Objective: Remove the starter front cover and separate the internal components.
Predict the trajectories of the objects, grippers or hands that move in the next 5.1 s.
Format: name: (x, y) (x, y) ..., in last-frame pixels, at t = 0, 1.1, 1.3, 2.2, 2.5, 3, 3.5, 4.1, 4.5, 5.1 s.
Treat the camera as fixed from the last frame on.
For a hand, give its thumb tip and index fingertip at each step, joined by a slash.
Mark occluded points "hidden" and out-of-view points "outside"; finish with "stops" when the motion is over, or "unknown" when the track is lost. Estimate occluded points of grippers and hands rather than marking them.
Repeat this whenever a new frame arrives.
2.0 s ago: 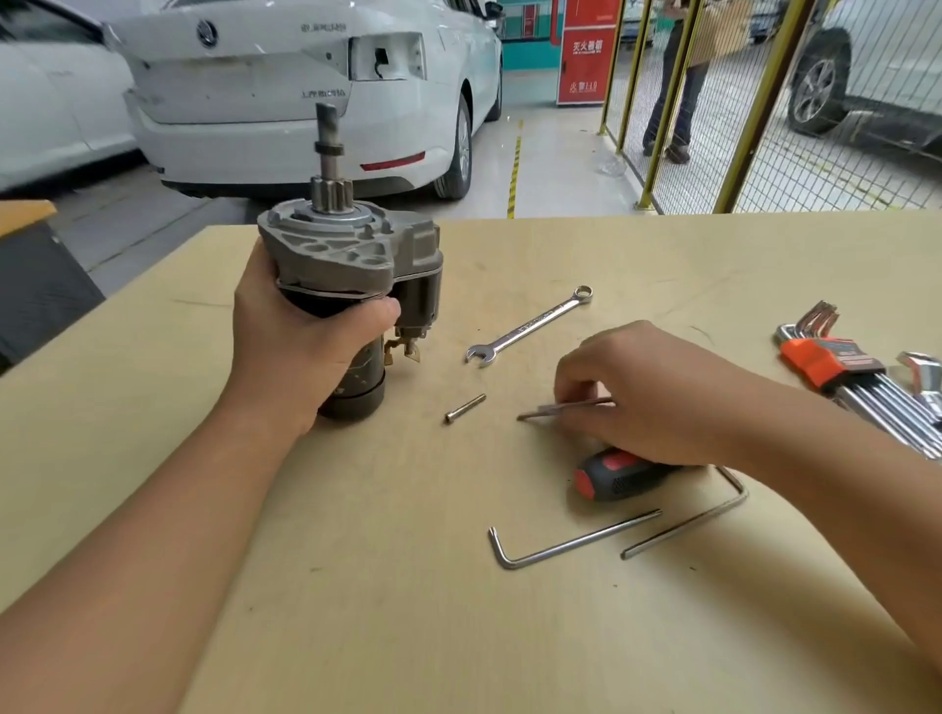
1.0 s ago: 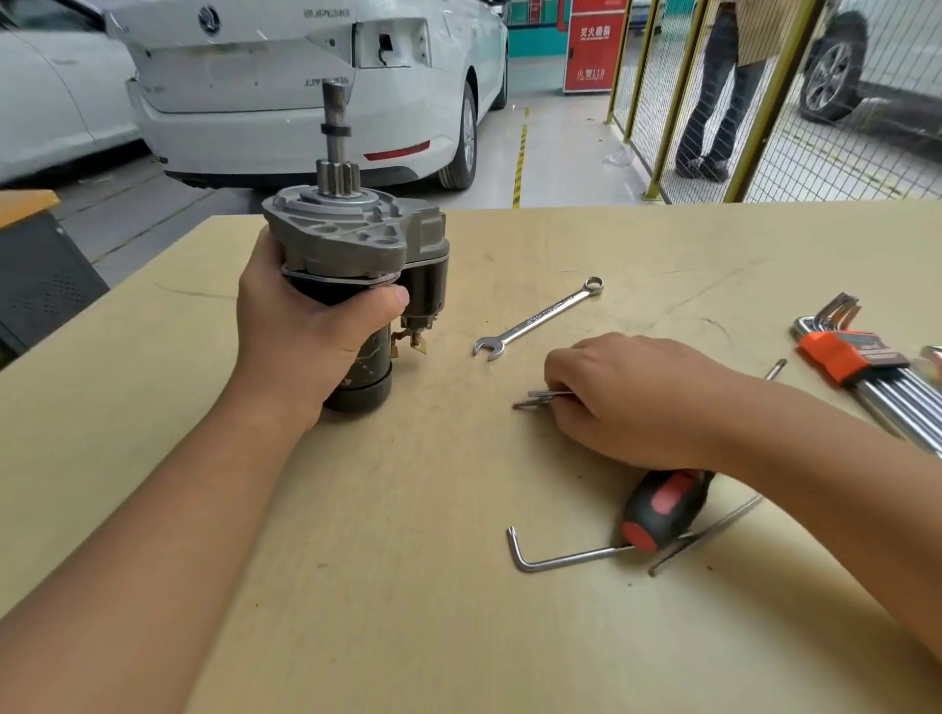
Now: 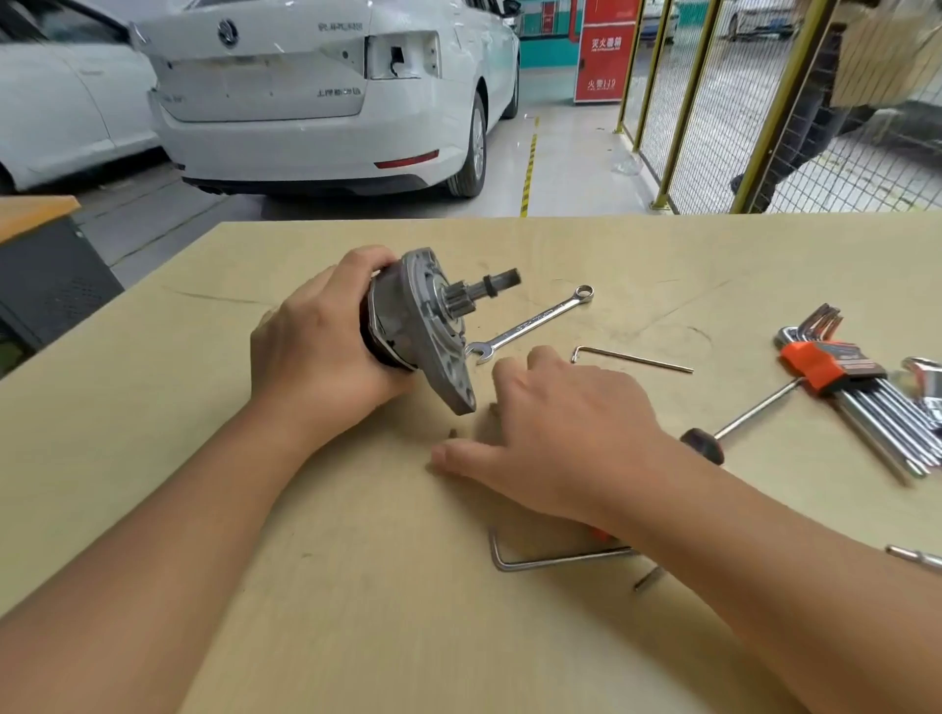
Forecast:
starter motor: (397, 321) (397, 344) (404, 347) (430, 358) (427, 352) (399, 317) (394, 309) (396, 311) (395, 309) (401, 331)
thin silver hex key: hidden (499, 405) (522, 414) (552, 417) (550, 411) (554, 349) (542, 348) (536, 356) (542, 347) (578, 322)
left hand: (426, 356)/(397, 259) (424, 386)/(406, 289) (431, 390)/(414, 291) (453, 397)/(449, 287) (454, 394)/(449, 280) (405, 359)/(390, 255) (405, 292)/(391, 245) (384, 244)/(363, 260) (413, 268)/(365, 261) (412, 266)/(385, 293)
right hand: (429, 441)/(506, 402) (506, 406)/(496, 415) (515, 414)/(498, 419) (535, 416)/(544, 431) (548, 408)/(550, 423) (549, 355)/(565, 371) (541, 356)/(550, 359) (535, 366)/(548, 371) (542, 357)/(555, 361) (575, 327)/(583, 332)

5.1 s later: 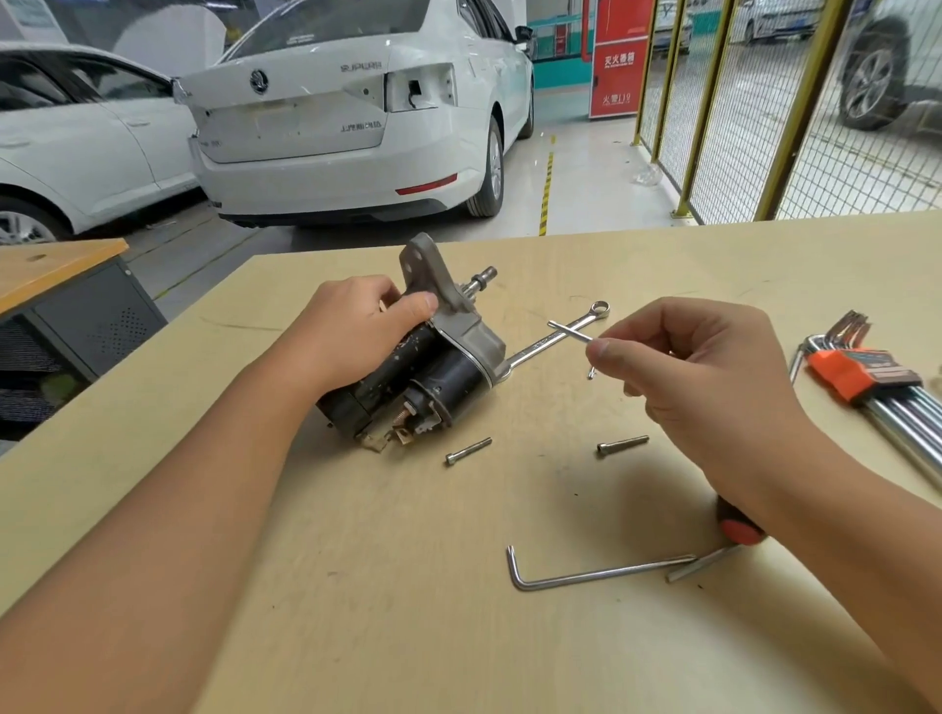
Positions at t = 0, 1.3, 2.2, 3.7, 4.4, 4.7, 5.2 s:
starter motor: (419, 353) (419, 350) (431, 342) (402, 348) (400, 343) (404, 339) (389, 319)
thin silver hex key: (589, 340) (596, 355) stops
left hand: (427, 291)/(404, 317) (452, 420)/(430, 291) (426, 326)/(443, 297) (442, 313)/(397, 242) (401, 297)/(379, 248) (432, 319)/(380, 243) (433, 355)/(379, 250)
right hand: (587, 345)/(594, 349) (616, 360)/(603, 355) (592, 373)/(597, 366) (604, 370)/(604, 370) stops

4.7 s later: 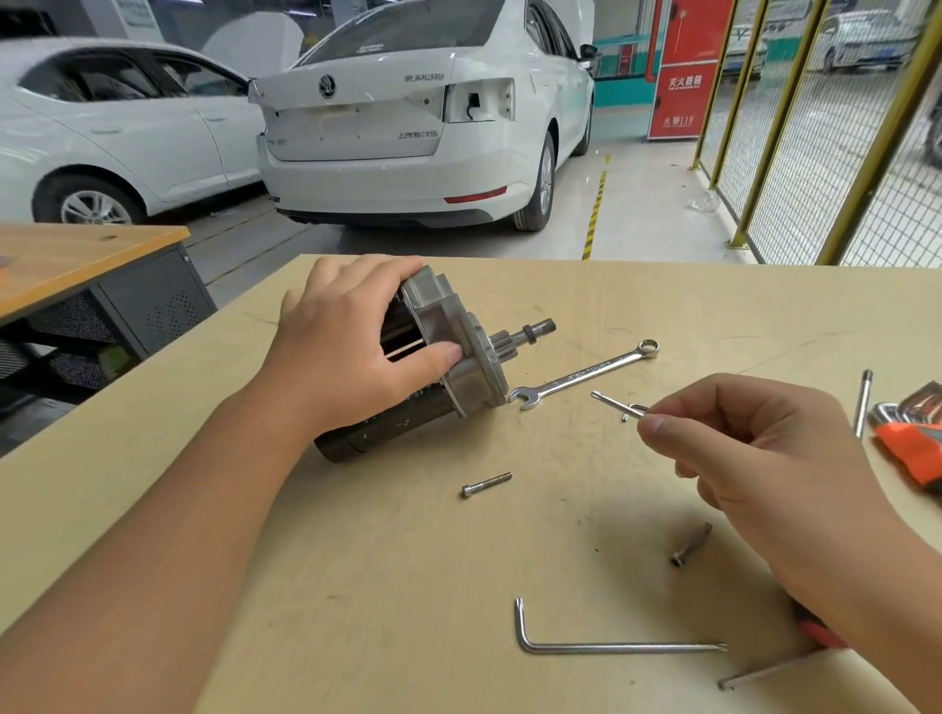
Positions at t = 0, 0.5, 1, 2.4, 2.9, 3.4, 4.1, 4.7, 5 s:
starter motor: (434, 361) (421, 338) (419, 326) (460, 358) (462, 370) (497, 407) stops
thin silver hex key: (637, 414) (637, 412) (625, 420) hidden (702, 471) (709, 397) (586, 357) (584, 357) (583, 367)
left hand: (464, 345)/(421, 260) (462, 379)/(420, 266) (453, 361)/(413, 319) (473, 417)/(480, 302) (475, 433)/(483, 317) (490, 464)/(527, 304) (486, 464)/(526, 360) (489, 466)/(521, 357) (488, 465)/(530, 365)
right hand: (642, 423)/(642, 425) (638, 422)/(642, 425) (627, 432)/(627, 427) (550, 485)/(529, 462) (670, 472)/(674, 487) (684, 400)/(679, 395) (597, 366)/(592, 372) (594, 371)/(597, 376) (584, 378)/(615, 360)

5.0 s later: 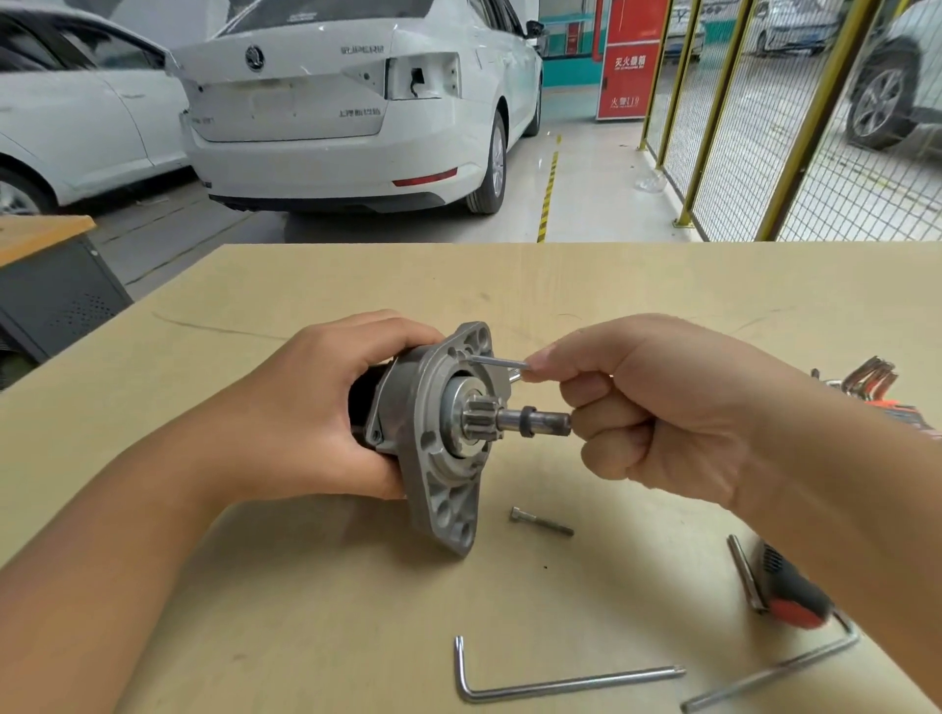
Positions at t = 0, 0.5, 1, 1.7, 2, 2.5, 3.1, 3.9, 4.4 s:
starter motor: (421, 418) (422, 417) (424, 411) (440, 434) (445, 428) (442, 429) (415, 395) (408, 424) (406, 426)
thin silver hex key: (523, 365) (534, 354) (512, 363) (568, 340) (581, 341) (567, 366) (532, 358) (538, 378) (547, 388)
left hand: (421, 484)/(465, 365) (422, 484)/(465, 359) (394, 426)/(456, 290) (480, 356)/(506, 363) (474, 358)/(509, 356) (475, 362)/(506, 366) (457, 427)/(449, 356) (433, 479)/(451, 363) (433, 476)/(451, 361)
right hand: (524, 377)/(557, 357) (540, 354)/(534, 370) (519, 382)/(525, 364) (595, 313)/(649, 440) (590, 319)/(643, 396) (584, 340)/(626, 394) (565, 343)/(608, 418) (561, 346)/(636, 433) (556, 381)/(637, 429)

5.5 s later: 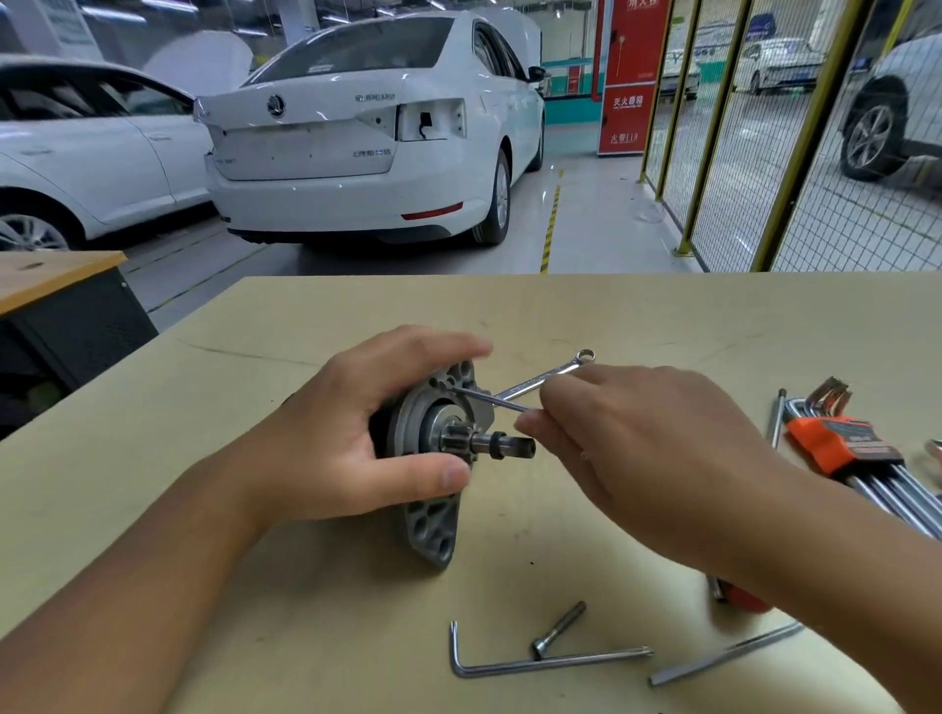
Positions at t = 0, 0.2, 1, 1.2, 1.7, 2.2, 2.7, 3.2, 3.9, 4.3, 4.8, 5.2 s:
starter motor: (412, 437) (426, 464) (430, 467) (431, 468) (428, 469) (428, 469) (428, 470) (428, 468) (427, 469) (433, 473) (429, 443) (434, 446)
thin silver hex key: (512, 406) (505, 405) (522, 388) (519, 374) (526, 377) (523, 366) (527, 377) (531, 362) (513, 391) (522, 403) (532, 384) (516, 386)
left hand: (466, 468)/(483, 354) (496, 411)/(501, 392) (474, 386)/(497, 386) (471, 380)/(491, 381) (467, 381)/(487, 380) (470, 383)/(479, 386) (473, 385)/(489, 393) (464, 380)/(475, 385) (464, 380)/(478, 394) (470, 378)/(483, 390) (417, 327)/(446, 354) (430, 362)/(450, 397)
right hand: (520, 405)/(582, 447) (514, 408)/(577, 445) (535, 396)/(601, 429) (528, 356)/(594, 430) (561, 357)/(572, 400) (531, 361)/(553, 417) (543, 339)/(565, 416) (553, 328)/(601, 406) (528, 365)/(559, 381) (539, 392)/(557, 435) (550, 378)/(580, 395) (521, 370)/(555, 396)

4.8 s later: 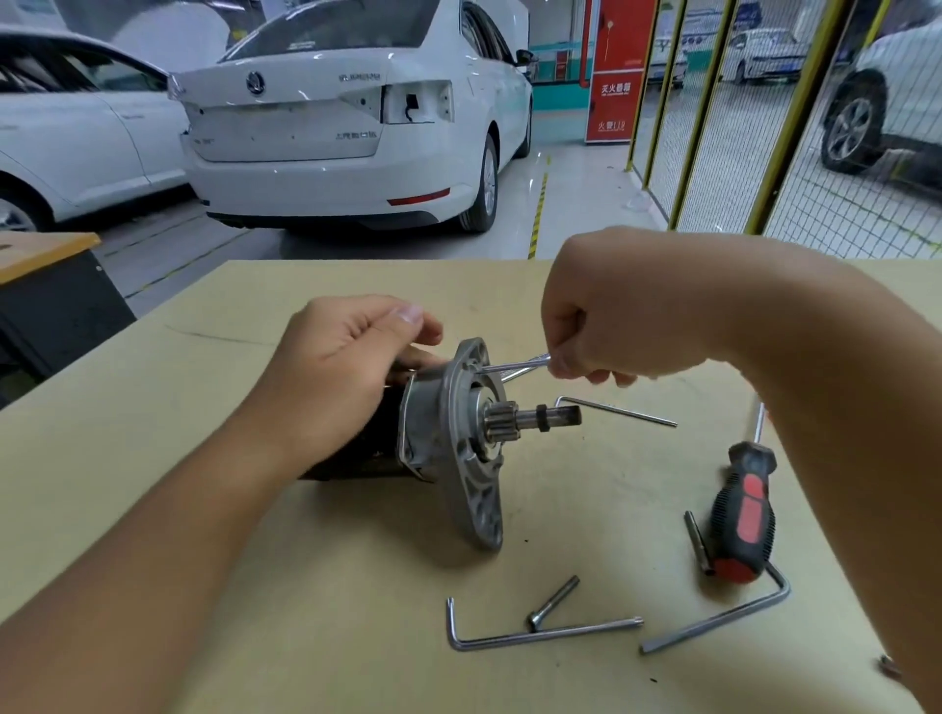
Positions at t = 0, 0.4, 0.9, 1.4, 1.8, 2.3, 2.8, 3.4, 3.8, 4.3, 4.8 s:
thin silver hex key: (527, 365) (511, 367) (514, 368) (501, 367) (487, 367) (491, 366) (490, 369) stops
left hand: (411, 308)/(441, 335) (424, 343)/(444, 378) (429, 343)/(453, 371) (430, 342)/(444, 380) (429, 344)/(451, 372) stops
right hand: (545, 359)/(575, 375) (516, 350)/(549, 376) (505, 377)/(545, 367) (519, 354)/(526, 357) (512, 360)/(525, 375) (515, 351)/(527, 363) (536, 373)/(531, 391) (537, 366)/(537, 368) (534, 362)/(542, 386) (519, 363)/(516, 372) (522, 362)/(532, 366)

